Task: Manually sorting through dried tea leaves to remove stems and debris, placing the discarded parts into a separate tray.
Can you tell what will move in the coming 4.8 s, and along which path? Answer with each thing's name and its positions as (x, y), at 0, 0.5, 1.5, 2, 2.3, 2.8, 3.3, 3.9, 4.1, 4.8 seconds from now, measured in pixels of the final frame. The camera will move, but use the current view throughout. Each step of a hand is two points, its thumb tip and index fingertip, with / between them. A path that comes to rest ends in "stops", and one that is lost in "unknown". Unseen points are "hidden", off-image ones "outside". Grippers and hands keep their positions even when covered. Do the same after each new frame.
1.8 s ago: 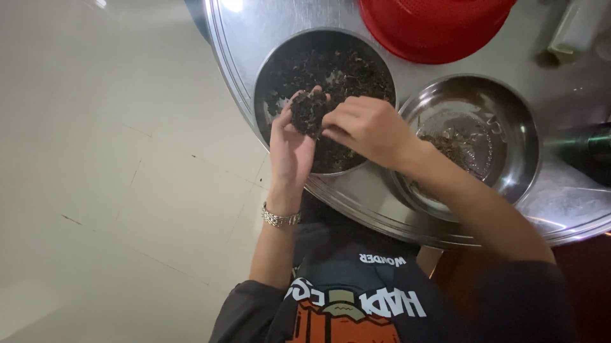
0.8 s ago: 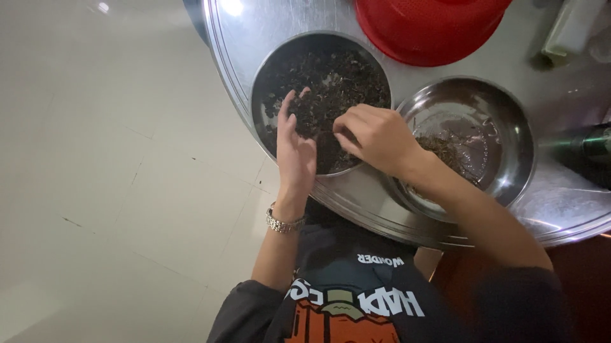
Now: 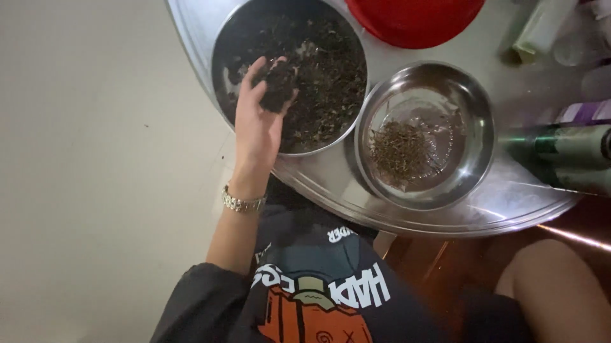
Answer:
handful of dark dried tea leaves: (276, 86) (277, 91) (271, 87) (284, 83) (288, 85) hidden hidden hidden hidden hidden
left hand: (261, 82)/(266, 59) (268, 91)/(267, 67) (278, 88)/(268, 63) (274, 79)/(275, 57) (271, 78)/(285, 56) (288, 88)/(287, 59) (326, 110)/(316, 96) (316, 105)/(313, 97) (310, 101)/(308, 98) (293, 101)/(296, 99)

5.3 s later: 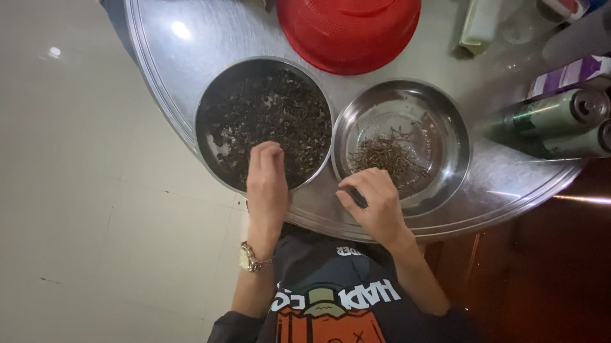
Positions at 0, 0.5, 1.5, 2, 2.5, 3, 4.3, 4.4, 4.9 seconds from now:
left hand: (279, 156)/(282, 151) (368, 178)/(379, 172) (305, 163)/(296, 142) (268, 159)/(266, 128) (285, 126)/(275, 102) (278, 136)/(275, 121) (275, 117)/(278, 96) (273, 116)/(278, 98) (266, 102)/(262, 100)
right hand: (336, 189)/(340, 190) (373, 178)/(374, 176) (389, 172)/(392, 173) (389, 173)/(391, 174) (389, 176)/(392, 177) (390, 177)/(392, 180) (395, 177)/(397, 179) stops

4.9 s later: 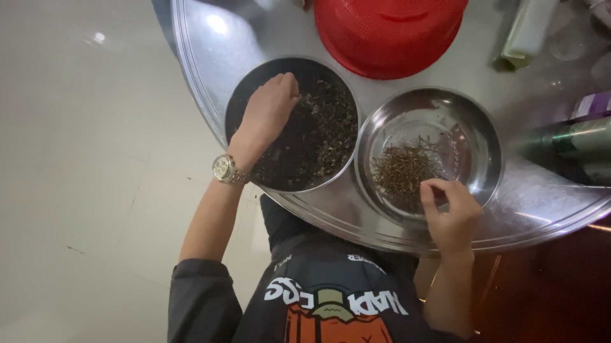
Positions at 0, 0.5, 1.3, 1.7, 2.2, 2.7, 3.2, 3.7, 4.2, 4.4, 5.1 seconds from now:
small brown tea stem: hidden hidden hidden hidden hidden (306, 122) (331, 171) (339, 176) (348, 185) (353, 187) (439, 166)
left hand: (296, 100)/(292, 97) (310, 114)/(308, 98) (319, 126)/(317, 111) (313, 122)/(315, 110) (294, 113)/(302, 105) (304, 127)/(310, 120) (329, 170)/(331, 166) (336, 176)/(338, 172) (345, 185)/(346, 179) (345, 186)/(344, 179) (295, 146)/(296, 132)
right hand: (423, 184)/(426, 185) (423, 185)/(425, 186) (422, 187)/(423, 189) (423, 188)/(424, 190) (422, 189)/(422, 192) (390, 187)/(392, 183) (331, 176)/(332, 166) (338, 180)/(340, 176) (345, 185)/(348, 186) (349, 186)/(355, 188) (439, 168)/(441, 169)

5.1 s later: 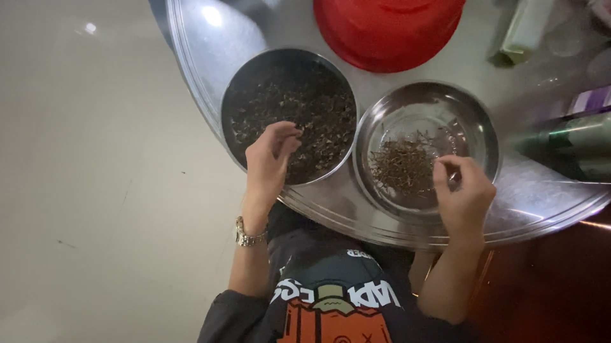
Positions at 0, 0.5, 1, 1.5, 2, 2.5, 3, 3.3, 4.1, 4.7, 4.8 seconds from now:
left hand: (293, 139)/(294, 125) (290, 147)/(290, 134) (290, 159)/(296, 149) (287, 162)/(294, 152) (296, 154)/(293, 155) (296, 153)/(298, 153) (305, 154)/(300, 153) (367, 168)/(368, 166) (407, 174)/(418, 163) (317, 170)/(313, 147) (300, 170)/(295, 148)
right hand: (436, 163)/(439, 165) (399, 164)/(400, 166) (399, 165)/(400, 166) (396, 167)/(396, 166) (391, 166)/(391, 165) (389, 166)/(390, 165) (387, 168)/(388, 168) (389, 169)/(388, 168) (453, 167)/(452, 172) (437, 171)/(441, 169) (428, 169)/(431, 167)

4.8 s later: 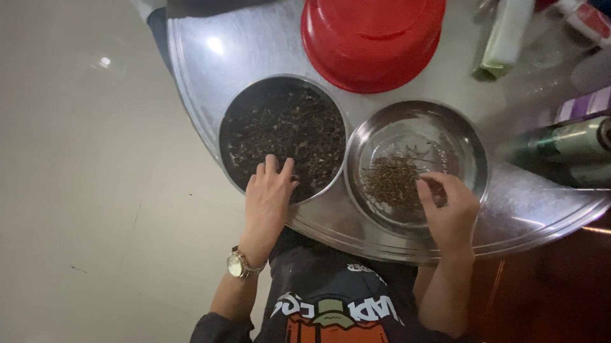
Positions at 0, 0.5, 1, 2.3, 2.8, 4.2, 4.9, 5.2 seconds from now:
left hand: (295, 187)/(289, 166) (296, 185)/(291, 172) (292, 180)/(291, 170) (274, 148)/(275, 135) (286, 161)/(276, 146) stops
right hand: (419, 181)/(422, 178) (406, 180)/(408, 178) (406, 184)/(408, 182) (335, 165)/(336, 150) (308, 127)/(303, 113) (296, 124)/(290, 118) (289, 133)/(281, 120) (285, 126)/(284, 121)

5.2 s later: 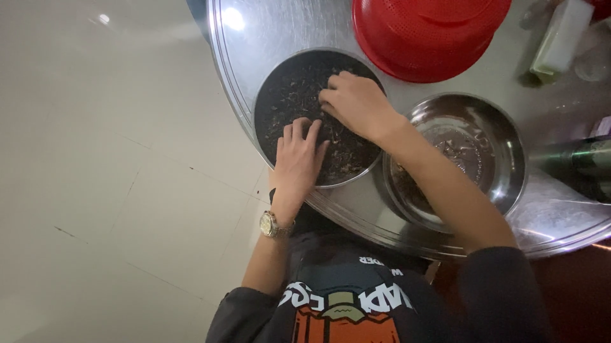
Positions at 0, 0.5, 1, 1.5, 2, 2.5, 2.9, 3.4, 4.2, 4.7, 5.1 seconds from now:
left hand: (325, 141)/(318, 122) (324, 143)/(317, 128) (330, 141)/(317, 126) (326, 139)/(323, 132) (314, 153)/(305, 138) (313, 156)/(305, 148) (316, 172)/(307, 152) (311, 152)/(312, 152) (334, 146)/(340, 113) (323, 126)/(331, 110) (314, 113)/(322, 90)
right hand: (326, 107)/(325, 101) (314, 99)/(296, 98) (316, 104)/(318, 106) (327, 128)/(328, 129) (340, 133)/(343, 135) (354, 138)/(357, 137) (447, 181)/(452, 175) (449, 201)/(456, 199) (440, 197)/(445, 201) (434, 196)/(439, 199) (436, 193)/(441, 199)

